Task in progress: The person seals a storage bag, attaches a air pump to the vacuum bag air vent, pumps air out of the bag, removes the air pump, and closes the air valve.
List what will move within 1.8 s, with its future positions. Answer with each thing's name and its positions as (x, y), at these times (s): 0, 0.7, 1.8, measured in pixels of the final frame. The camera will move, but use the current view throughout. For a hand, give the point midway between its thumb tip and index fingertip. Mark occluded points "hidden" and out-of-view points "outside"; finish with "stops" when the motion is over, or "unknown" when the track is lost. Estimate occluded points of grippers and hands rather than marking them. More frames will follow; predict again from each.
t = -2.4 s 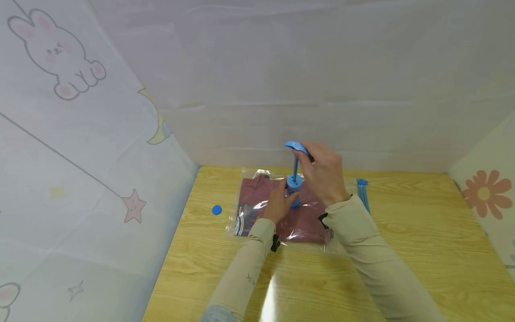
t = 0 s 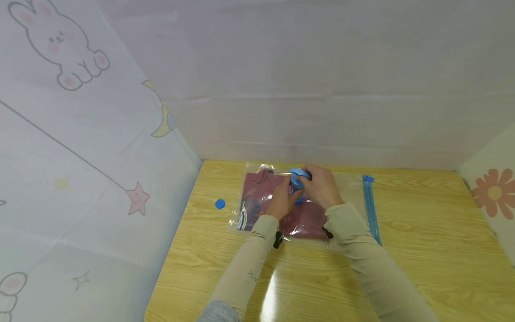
right hand: (304, 176) (305, 176) (308, 145)

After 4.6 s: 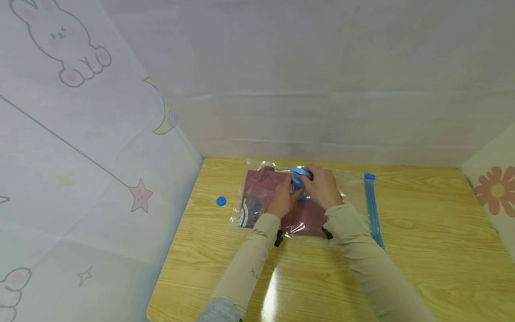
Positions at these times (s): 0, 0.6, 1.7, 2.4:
right hand: (306, 173) (306, 173) (309, 147) (309, 145)

